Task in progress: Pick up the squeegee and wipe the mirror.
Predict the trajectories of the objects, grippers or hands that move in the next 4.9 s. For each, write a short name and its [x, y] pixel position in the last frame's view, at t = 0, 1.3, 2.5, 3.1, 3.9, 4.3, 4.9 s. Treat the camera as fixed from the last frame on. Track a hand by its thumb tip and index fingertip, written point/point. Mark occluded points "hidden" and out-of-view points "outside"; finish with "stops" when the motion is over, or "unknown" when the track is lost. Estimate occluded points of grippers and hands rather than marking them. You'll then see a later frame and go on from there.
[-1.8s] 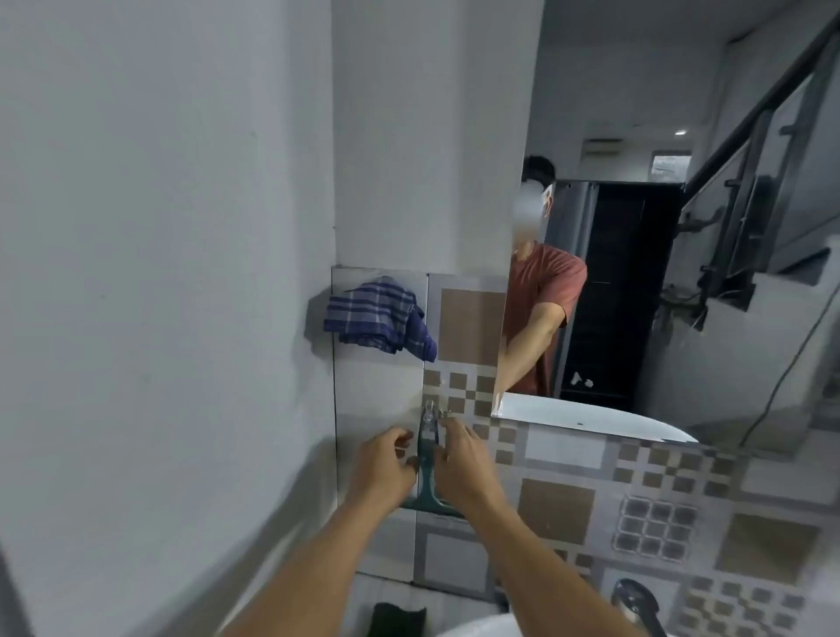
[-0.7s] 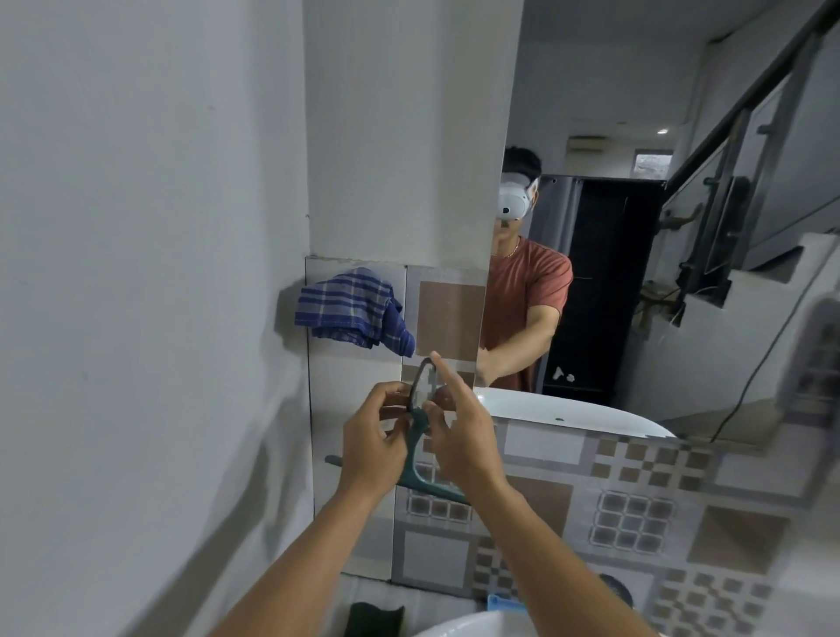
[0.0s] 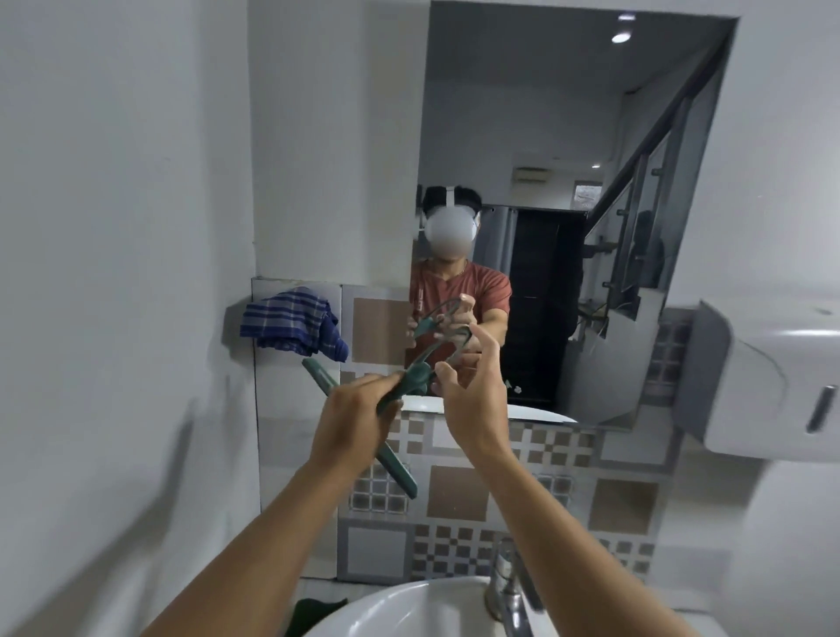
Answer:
teal squeegee: [391, 397] [477, 123] [487, 95] [568, 95] [610, 100] [640, 98] [667, 103]
left hand: [399, 397]/[404, 369] [476, 312]/[469, 254] [479, 308]/[475, 244] [468, 315]/[470, 254] [477, 286]/[472, 224] stops
right hand: [443, 362]/[471, 323] [518, 133]/[507, 108] [536, 99]/[519, 85] [617, 115]/[605, 88] [661, 113]/[650, 87] [696, 111]/[683, 86] [720, 128]/[710, 103]

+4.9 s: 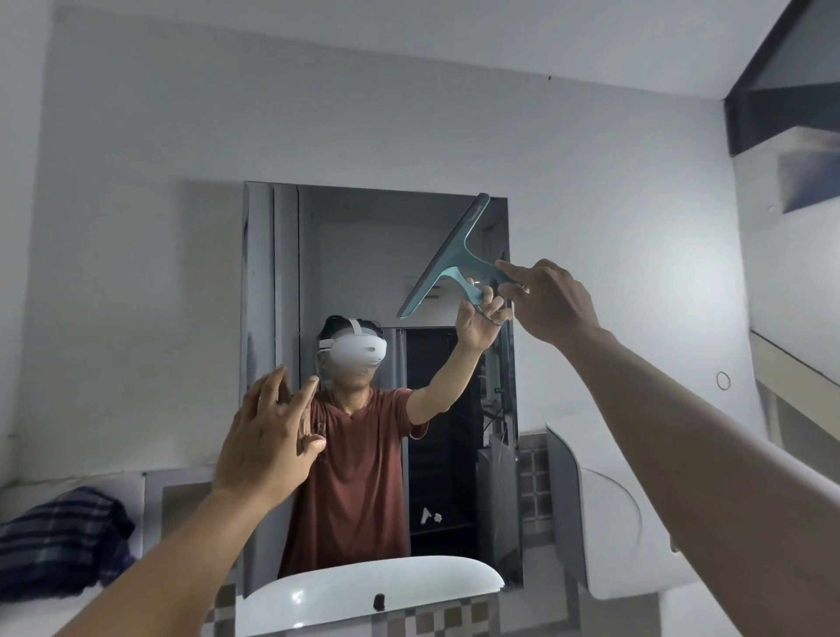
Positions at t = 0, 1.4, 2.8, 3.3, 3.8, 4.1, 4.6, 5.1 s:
teal squeegee: [463, 261] [470, 310] [406, 366] [349, 371] [314, 367] [322, 368] [344, 367] [373, 369]
left hand: [319, 452]/[308, 383] [300, 501]/[300, 429] [297, 542]/[291, 455] [287, 550]/[280, 483] [284, 530]/[277, 466] [288, 547]/[284, 470] [285, 541]/[277, 470] [286, 543]/[284, 465]
right hand: [511, 279]/[499, 259] [481, 359]/[485, 328] [361, 395]/[388, 382] [301, 411]/[337, 387] [273, 420]/[310, 384] [305, 429]/[331, 383] [379, 413]/[370, 378] [422, 393]/[404, 367]

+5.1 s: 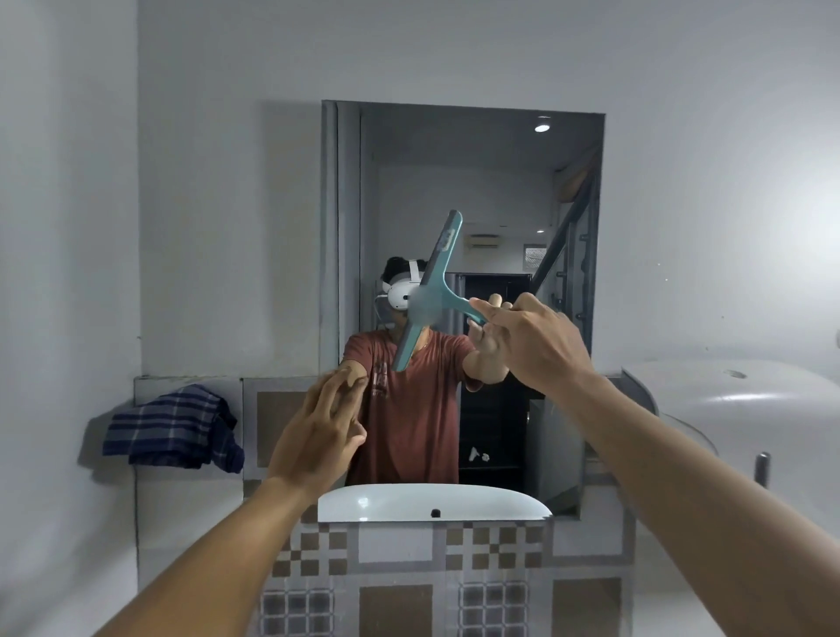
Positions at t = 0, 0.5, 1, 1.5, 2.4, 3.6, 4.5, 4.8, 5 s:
teal squeegee: [445, 298] [473, 297] [527, 303] [547, 334] [522, 378] [387, 406] [462, 391] [494, 389] [509, 389]
left hand: [359, 451]/[358, 383] [379, 348]/[371, 289] [383, 349]/[383, 283] [379, 335]/[382, 282] [376, 315]/[387, 254] [368, 292]/[374, 246] [387, 371]/[389, 311] stops
right hand: [494, 325]/[476, 297] [529, 314]/[505, 293] [583, 327]/[560, 301] [579, 381]/[573, 346] [493, 423]/[524, 385] [389, 470]/[397, 415] [529, 418]/[482, 380] [564, 416]/[519, 378] [581, 423]/[537, 380]

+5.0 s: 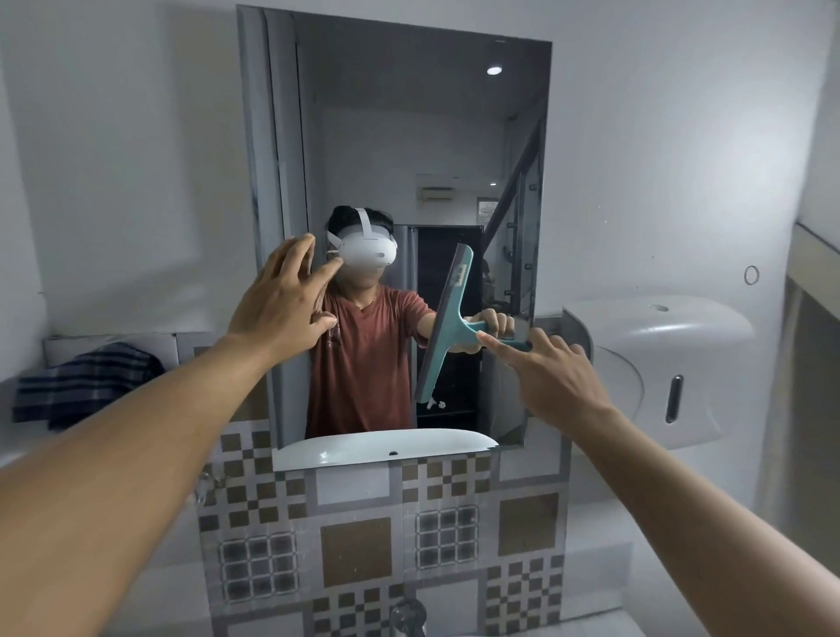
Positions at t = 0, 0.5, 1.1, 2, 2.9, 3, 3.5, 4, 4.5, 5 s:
teal squeegee: [458, 331] [488, 348] [491, 387] [468, 417] [399, 437] [392, 437] [343, 431] [342, 464] [346, 476] [362, 480]
left hand: [330, 324]/[331, 258] [332, 322]/[332, 258] [329, 322]/[331, 259] [321, 311]/[325, 251] [309, 294]/[313, 242] [308, 293]/[313, 242] [306, 293]/[313, 244] [314, 315]/[315, 268] [321, 351]/[319, 299] [312, 380]/[316, 333]
right hand: [525, 358]/[485, 321] [532, 399]/[512, 350] [502, 447]/[503, 393] [444, 468]/[474, 425] [351, 448]/[400, 428] [343, 449]/[393, 427] [298, 485]/[339, 429] [332, 549]/[344, 469] [349, 538]/[355, 486] [376, 529]/[378, 512]

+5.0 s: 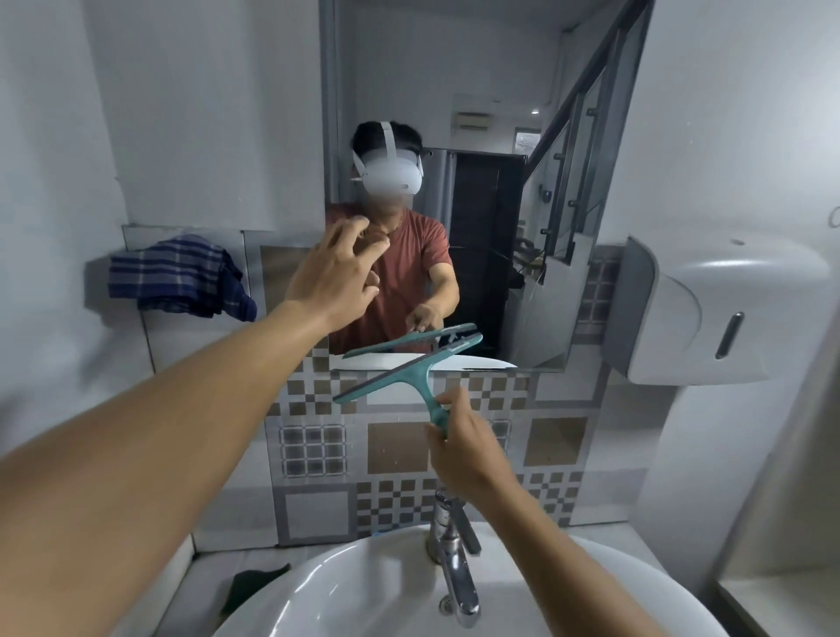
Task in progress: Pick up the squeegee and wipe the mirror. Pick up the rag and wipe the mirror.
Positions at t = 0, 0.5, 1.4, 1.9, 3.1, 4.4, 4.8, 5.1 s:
teal squeegee: [419, 381] [423, 370] [339, 437] [275, 480] [255, 437] [245, 425] stops
left hand: [374, 287]/[379, 241] [431, 371]/[440, 351] [363, 376]/[372, 349] [275, 409]/[273, 366] [255, 397]/[254, 360] [154, 260]/[165, 252] [166, 254]/[184, 245] [162, 255]/[176, 253]
right hand: [431, 423]/[433, 409] [459, 405]/[459, 375] [380, 329]/[393, 288] [295, 385]/[292, 356] [273, 388]/[267, 353] [224, 261]/[223, 243] [216, 261]/[211, 263] [220, 257]/[213, 256]

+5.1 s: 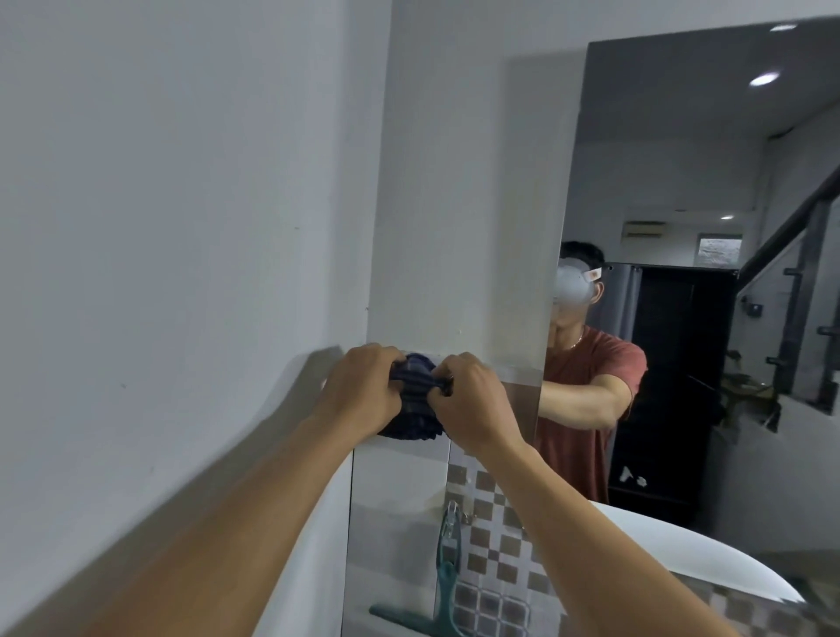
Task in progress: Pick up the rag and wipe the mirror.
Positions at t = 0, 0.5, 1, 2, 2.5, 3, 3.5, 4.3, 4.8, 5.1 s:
blue plaid rag: [415, 397] [415, 416] [479, 401] [739, 191] [699, 168] [654, 112] [771, 89] outside outside outside
left hand: [393, 382]/[404, 380] [406, 382]/[413, 382] [479, 338]/[468, 335] [759, 149]/[765, 149] [607, 277]/[604, 241] [621, 302]/[605, 248] [655, 318]/[607, 248] [659, 325]/[609, 249] [662, 352]/[621, 284] [634, 400]/[606, 331]
right hand: [440, 389]/[433, 386] [444, 408]/[436, 385] [498, 345]/[502, 355] [734, 222]/[798, 155] [693, 174]/[681, 120] [593, 129]/[605, 68] [712, 88]/[733, 29] outside outside outside

